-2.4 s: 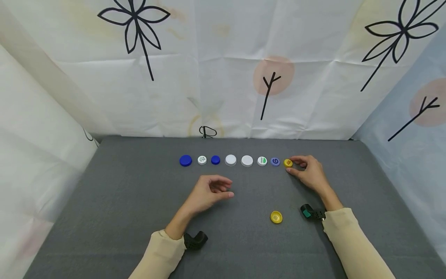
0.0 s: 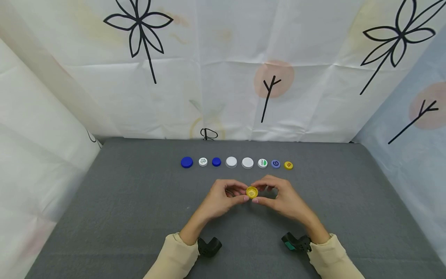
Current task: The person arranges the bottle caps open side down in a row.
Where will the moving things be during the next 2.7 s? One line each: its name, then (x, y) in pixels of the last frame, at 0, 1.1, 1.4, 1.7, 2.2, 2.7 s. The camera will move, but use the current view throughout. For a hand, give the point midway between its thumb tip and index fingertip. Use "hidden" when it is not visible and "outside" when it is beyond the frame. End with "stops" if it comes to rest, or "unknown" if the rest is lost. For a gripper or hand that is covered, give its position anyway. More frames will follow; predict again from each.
large yellow bottle cap: (252, 192) (236, 183) (237, 183) (237, 184) (236, 187) (224, 183)
left hand: (249, 196) (232, 185) (233, 186) (234, 186) (235, 189) (224, 186)
right hand: (251, 196) (237, 184) (238, 184) (238, 185) (237, 188) (241, 188)

